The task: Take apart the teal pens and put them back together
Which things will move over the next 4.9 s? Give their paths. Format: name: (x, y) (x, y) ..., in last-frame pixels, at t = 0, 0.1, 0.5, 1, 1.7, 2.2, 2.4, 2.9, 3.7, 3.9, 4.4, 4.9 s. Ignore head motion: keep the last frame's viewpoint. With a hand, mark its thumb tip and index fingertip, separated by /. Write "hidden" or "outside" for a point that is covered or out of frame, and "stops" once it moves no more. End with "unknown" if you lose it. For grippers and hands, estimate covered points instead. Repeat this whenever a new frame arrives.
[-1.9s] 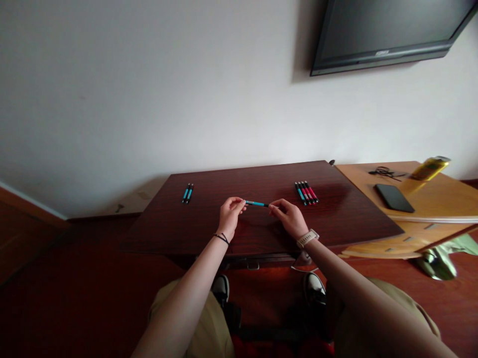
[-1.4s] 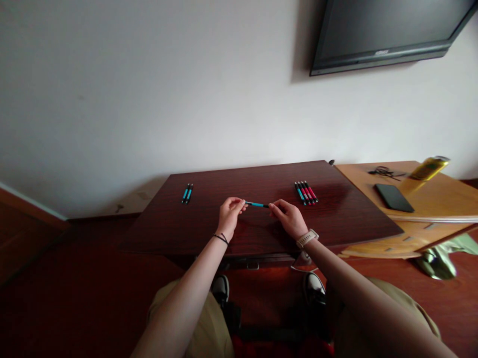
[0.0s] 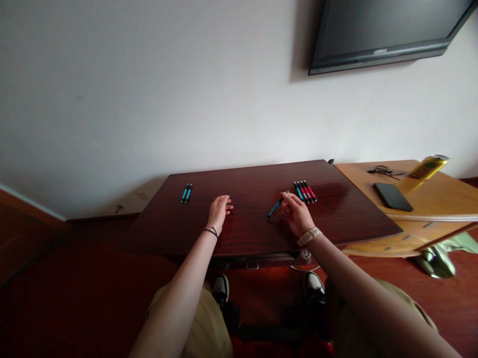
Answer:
teal pen with black grip: (278, 205) (278, 205) (277, 206) (270, 203) (266, 205) (266, 205) (266, 205) (266, 205) (265, 204) stops
left hand: (229, 196)/(230, 198) (229, 196)/(230, 198) (228, 196)/(229, 200) (230, 195)/(235, 201) (242, 199)/(247, 203) (241, 199)/(246, 202) (241, 198)/(246, 202) (241, 198)/(246, 202) (242, 199)/(246, 202) (242, 199)/(246, 202) (245, 208)/(245, 201) (242, 203)/(244, 201)
right hand: (284, 195)/(284, 199) (284, 195)/(284, 199) (283, 196)/(283, 199) (286, 196)/(283, 198) (281, 199)/(279, 200) (282, 199)/(280, 200) (281, 199)/(279, 200) (281, 199)/(280, 200) (280, 199)/(279, 201) (280, 200)/(279, 201) (279, 202)/(277, 202) (277, 199)/(277, 209)

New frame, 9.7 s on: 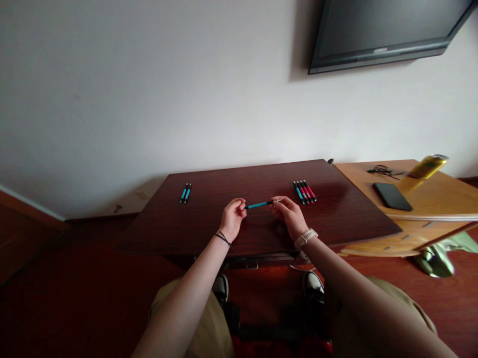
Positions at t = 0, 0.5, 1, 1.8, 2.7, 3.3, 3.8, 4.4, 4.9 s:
left hand: (242, 202)/(243, 202) (242, 202)/(244, 202) (242, 202)/(244, 202) (241, 202)/(242, 202) (239, 202)/(240, 202) (241, 202)/(243, 202) (239, 202)/(239, 200) (241, 195)/(253, 199) (259, 202)/(257, 201)
right hand: (274, 201)/(273, 200) (275, 200)/(278, 212) (276, 198)/(277, 213) (275, 200)/(274, 202) (277, 199)/(277, 215) (278, 200)/(275, 201) (281, 198)/(279, 197) (278, 200)/(275, 199) (275, 200)/(273, 200)

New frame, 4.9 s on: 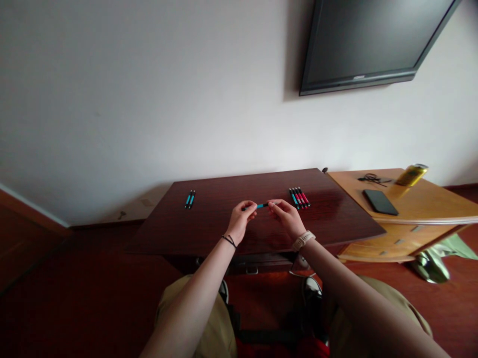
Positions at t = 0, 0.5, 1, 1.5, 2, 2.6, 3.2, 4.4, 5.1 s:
right hand: (270, 204)/(269, 204) (272, 205)/(270, 206) (274, 206)/(272, 207) (273, 206)/(272, 206) (270, 208)/(265, 206) (268, 209)/(263, 206) (270, 209)/(266, 207) (257, 217)/(254, 217) (261, 214)/(257, 215)

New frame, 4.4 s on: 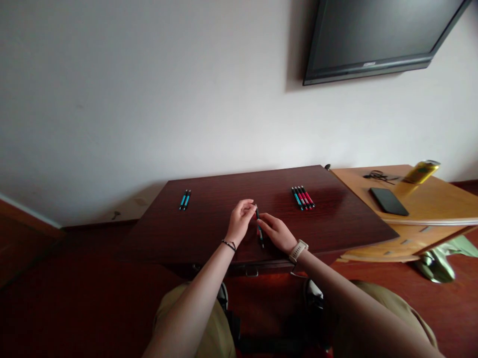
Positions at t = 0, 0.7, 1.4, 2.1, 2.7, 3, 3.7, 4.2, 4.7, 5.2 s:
teal pen with black grip: (258, 218) (262, 217) (279, 201) (293, 197) stops
left hand: (255, 207)/(254, 203) (262, 207)/(259, 203) (276, 186)/(272, 186) (289, 186)/(286, 186) (292, 187)/(290, 186) (292, 187)/(290, 187) (288, 184)/(291, 186) (288, 185)/(291, 185) (287, 186)/(289, 184) (271, 203)/(275, 204)
right hand: (258, 221)/(254, 221) (262, 218)/(258, 218) (283, 214)/(280, 200) (299, 208)/(302, 207) (299, 207)/(302, 209) (300, 207)/(302, 209) (300, 207)/(302, 209) (300, 208)/(303, 210) (297, 209)/(301, 212) (276, 213)/(281, 225)

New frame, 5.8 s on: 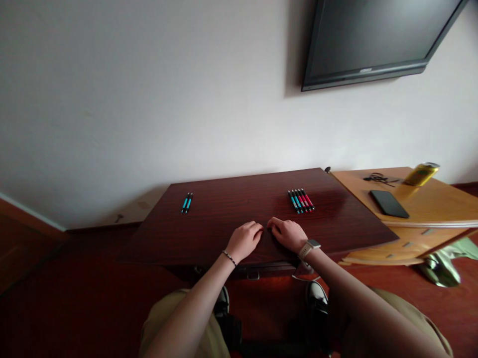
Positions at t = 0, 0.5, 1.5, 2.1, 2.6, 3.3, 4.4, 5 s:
teal pen with black grip: (189, 203) (189, 203) (189, 203) (189, 203) (189, 204) (248, 206) (259, 214) (257, 216)
left hand: (260, 231)/(265, 233) (261, 233)/(262, 234) (243, 218)/(244, 220) (188, 213)/(184, 214) (187, 211)/(185, 213) (231, 216)/(231, 217) (242, 214)/(243, 217) (241, 213)/(240, 224)
right hand: (273, 227)/(269, 228) (268, 229)/(265, 228) (269, 229)/(265, 230) (268, 229)/(266, 230) (268, 229)/(266, 230) (266, 220)/(265, 214) (273, 211)/(272, 214) (271, 212)/(271, 217)

